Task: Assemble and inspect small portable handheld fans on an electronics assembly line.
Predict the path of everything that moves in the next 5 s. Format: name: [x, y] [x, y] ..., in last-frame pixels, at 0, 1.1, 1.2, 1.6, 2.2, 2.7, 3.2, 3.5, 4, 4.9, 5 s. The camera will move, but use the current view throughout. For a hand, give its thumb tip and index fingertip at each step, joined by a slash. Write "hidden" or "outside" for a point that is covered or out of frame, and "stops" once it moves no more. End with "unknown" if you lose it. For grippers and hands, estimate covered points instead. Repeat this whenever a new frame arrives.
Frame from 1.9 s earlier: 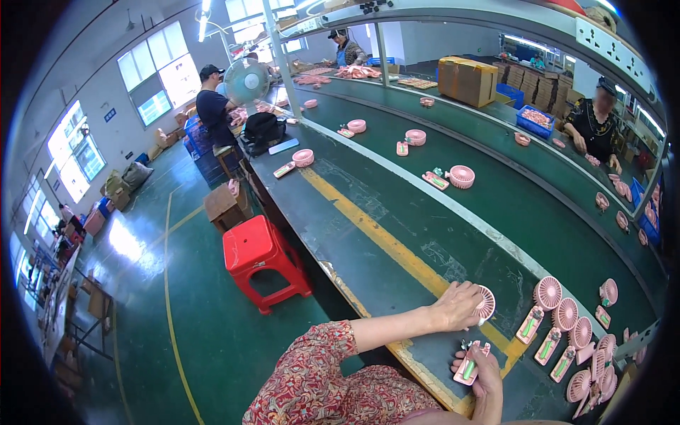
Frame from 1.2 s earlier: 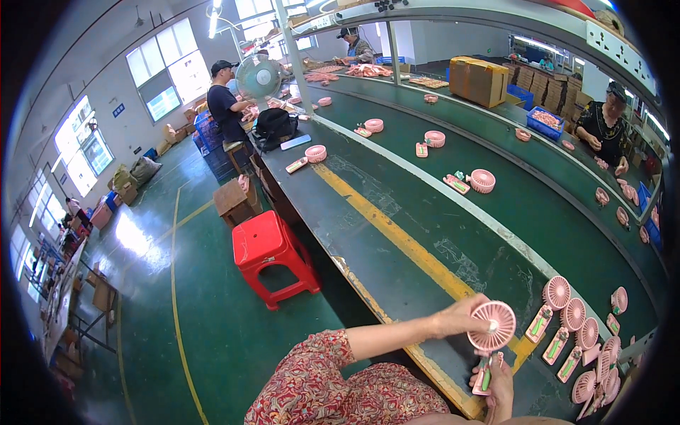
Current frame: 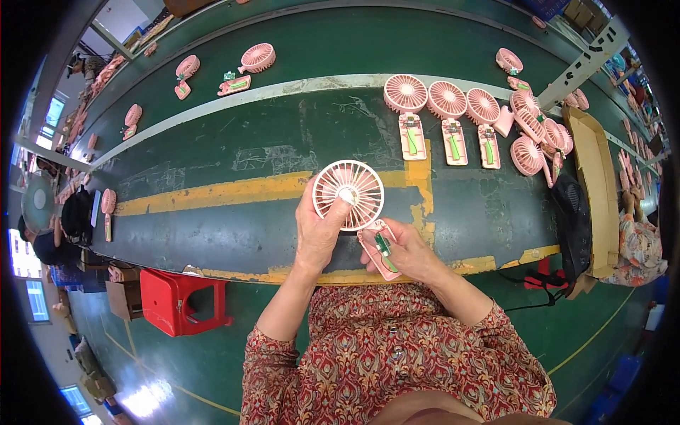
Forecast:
pink handheld fan with open handle and green battery: [360, 215] [364, 199] [364, 200] [364, 201] [363, 201] [363, 200] [362, 200] stops
left hand: [347, 193]/[338, 174] [370, 230]/[365, 213] [367, 229]/[364, 213] [354, 228]/[354, 223] stops
right hand: [365, 236]/[362, 238] [372, 213]/[364, 219] [372, 213]/[364, 219] [382, 201]/[362, 217] [377, 205]/[362, 215] [376, 206]/[362, 214] [377, 207]/[361, 215] [376, 208]/[361, 215] [377, 209]/[361, 216] [374, 214]/[361, 219] [374, 215]/[362, 219]

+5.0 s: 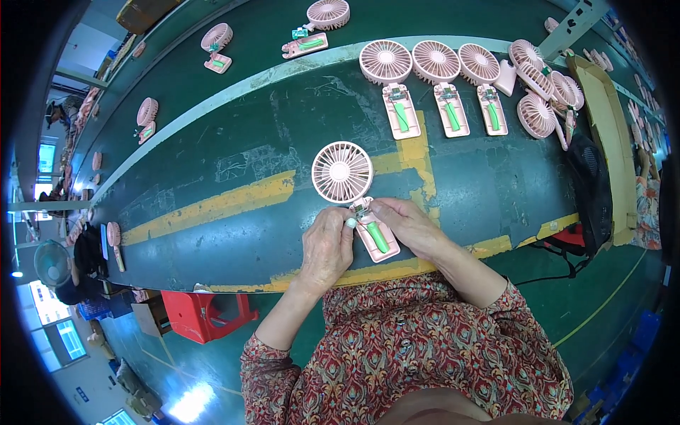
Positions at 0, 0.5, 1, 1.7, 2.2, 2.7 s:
pink handheld fan with open handle and green battery: [354, 195] [354, 196] [353, 195] [353, 194] [352, 191] [347, 148]
left hand: [349, 223]/[348, 218] [349, 224]/[348, 219] [354, 234]/[360, 211] [356, 238]/[362, 213] [347, 221]/[345, 201] [335, 162]/[319, 146]
right hand: [371, 206]/[360, 210] [371, 205]/[359, 210] [367, 217]/[354, 212] [366, 224]/[361, 213] [366, 203]/[360, 214] [353, 160]/[352, 172]

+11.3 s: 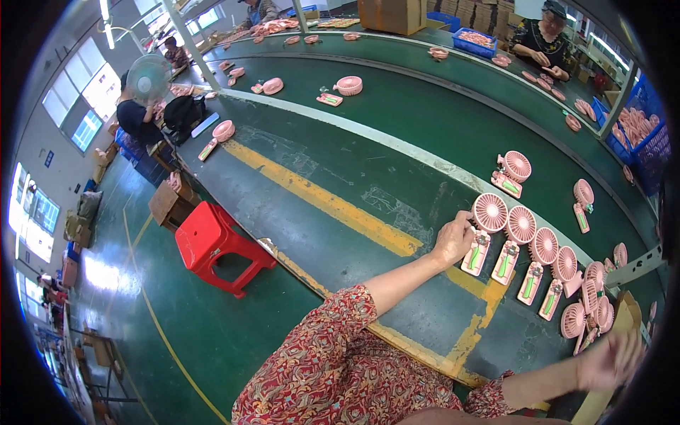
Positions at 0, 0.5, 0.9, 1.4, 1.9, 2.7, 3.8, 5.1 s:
left hand: [465, 229]/[466, 214] [464, 229]/[468, 216] [454, 223]/[456, 209] [452, 220]/[454, 207] [452, 221]/[454, 208] [453, 226]/[459, 215] [458, 223]/[460, 212] [453, 228]/[458, 219]
right hand: [632, 336]/[633, 334] [485, 266]/[478, 263] [479, 265]/[478, 262] [493, 263]/[495, 259] [498, 266]/[504, 259] [497, 268]/[508, 258] [496, 249]/[505, 244] [471, 233]/[460, 242]

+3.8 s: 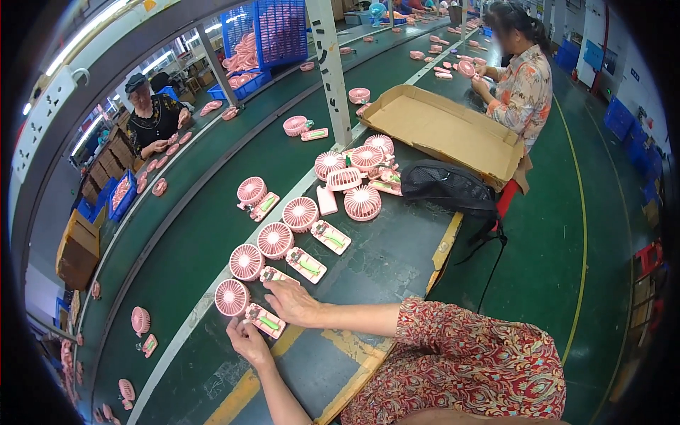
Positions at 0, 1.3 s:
right hand: [269, 298]/[268, 284] [254, 316]/[264, 323]

